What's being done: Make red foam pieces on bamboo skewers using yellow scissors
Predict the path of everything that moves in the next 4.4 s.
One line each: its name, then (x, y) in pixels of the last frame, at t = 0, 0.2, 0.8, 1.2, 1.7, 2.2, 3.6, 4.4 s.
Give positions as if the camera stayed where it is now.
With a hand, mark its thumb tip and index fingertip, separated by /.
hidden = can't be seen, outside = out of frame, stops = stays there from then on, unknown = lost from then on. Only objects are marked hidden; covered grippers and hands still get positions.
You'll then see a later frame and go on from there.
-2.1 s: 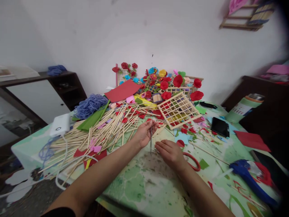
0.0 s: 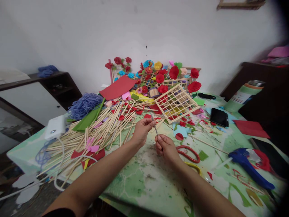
bundle of thin metal wires: (156, 131) (159, 130) (155, 128) (153, 135) (150, 135) (151, 137) (137, 120) (158, 134)
single thin metal wire: hidden hidden hidden hidden (203, 122) (208, 122) outside (161, 114)
left hand: (157, 123)/(154, 122) (158, 123)/(160, 124) (157, 123)/(157, 125) (155, 122)/(153, 124) (153, 121)/(152, 123) (155, 123)/(152, 125) (139, 113)/(138, 116) (163, 127)/(163, 130)
right hand: (157, 136)/(157, 141) (159, 135)/(158, 139) (157, 137)/(155, 142) (154, 142)/(153, 147) (207, 130)/(205, 130) (214, 131)/(212, 130) outside (162, 115)/(161, 115)

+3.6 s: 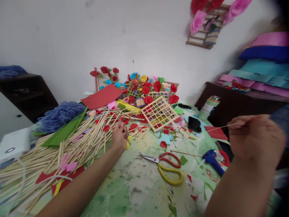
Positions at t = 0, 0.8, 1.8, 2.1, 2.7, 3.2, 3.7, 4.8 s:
bundle of thin metal wires: (123, 130) (144, 142) (162, 142) (162, 145) (160, 143) (148, 118) (150, 122) (149, 122)
single thin metal wire: (228, 125) (146, 123) hidden hidden hidden hidden hidden hidden
left hand: (126, 123)/(125, 126) (148, 135)/(148, 138) (168, 129)/(167, 134) (169, 132)/(170, 137) (167, 133)/(164, 138) (151, 113)/(150, 118) (152, 116)/(150, 121) (152, 116)/(149, 121)
right hand: (246, 112)/(238, 121) (147, 124)/(146, 124) (162, 121)/(161, 112) (163, 123)/(162, 120) (162, 122)/(161, 116) (151, 126)/(151, 133) (151, 127)/(151, 134) (151, 126)/(149, 134)

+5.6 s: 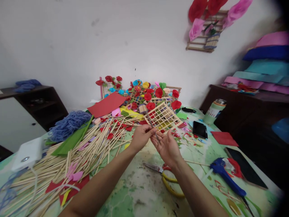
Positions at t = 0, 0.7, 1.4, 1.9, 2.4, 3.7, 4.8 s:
bundle of thin metal wires: (155, 133) (156, 134) (157, 138) (159, 143) (144, 140) (135, 155) (140, 166)
scissors with yellow and red handles: (163, 171) (163, 171) (163, 171) (163, 171) (163, 171) (166, 155) (162, 163)
left hand: (157, 129)/(154, 134) (158, 130)/(156, 135) (159, 133)/(156, 142) (157, 146)/(161, 149) (151, 141)/(152, 143) (143, 145)/(143, 144) (152, 151)/(150, 152)
right hand: (169, 129)/(158, 130) (174, 128)/(159, 130) (162, 138)/(161, 142) (167, 148)/(160, 151) (164, 140)/(167, 132) (167, 163)/(165, 150) (157, 172)/(158, 157)

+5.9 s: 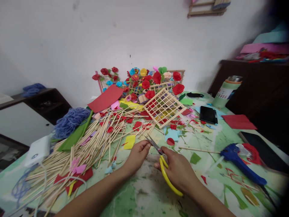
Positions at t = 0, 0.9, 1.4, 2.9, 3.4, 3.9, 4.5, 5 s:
bundle of thin metal wires: (142, 156) (140, 163) (140, 153) hidden (137, 129) (148, 143) (158, 147) (154, 148)
scissors with yellow and red handles: (163, 155) (164, 158) (167, 147) (173, 143) stops
left hand: (152, 144)/(153, 148) (154, 147)/(154, 150) (149, 140)/(151, 143) (149, 146)/(150, 148) (139, 126)/(141, 128) (144, 129)/(146, 132) (160, 144)/(162, 150) (155, 140)/(157, 144)
right hand: (158, 161)/(160, 151) (160, 161)/(165, 162) (164, 155)/(167, 142) (170, 149)/(175, 138) (174, 148)/(175, 138) (157, 157)/(153, 159) (158, 158)/(155, 160) (157, 158)/(161, 166)

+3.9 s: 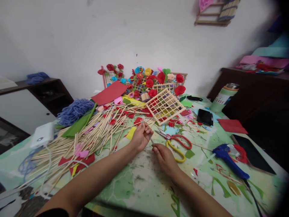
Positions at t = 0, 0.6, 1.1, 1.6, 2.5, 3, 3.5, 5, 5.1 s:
bundle of thin metal wires: (149, 135) (157, 139) (153, 141) (152, 141) (153, 141) (159, 141) (156, 137) stops
left hand: (146, 122)/(147, 125) (160, 136)/(161, 142) (156, 132)/(156, 137) (138, 118)/(139, 121) (138, 118)/(138, 121) (161, 140)/(163, 143) (160, 142)/(154, 145) stops
right hand: (155, 148)/(152, 150) (156, 150)/(154, 152) (155, 150)/(159, 157) (153, 150)/(156, 156) (154, 150)/(158, 157) (157, 145)/(158, 152) (155, 147)/(154, 153) stops

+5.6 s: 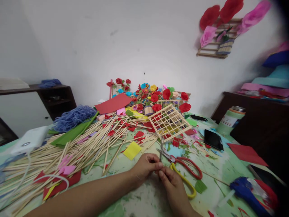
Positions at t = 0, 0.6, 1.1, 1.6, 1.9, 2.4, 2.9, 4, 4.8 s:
bundle of thin metal wires: (161, 157) (160, 158) (159, 159) (161, 159) (161, 159) (160, 159) (161, 161) (161, 162) (162, 163)

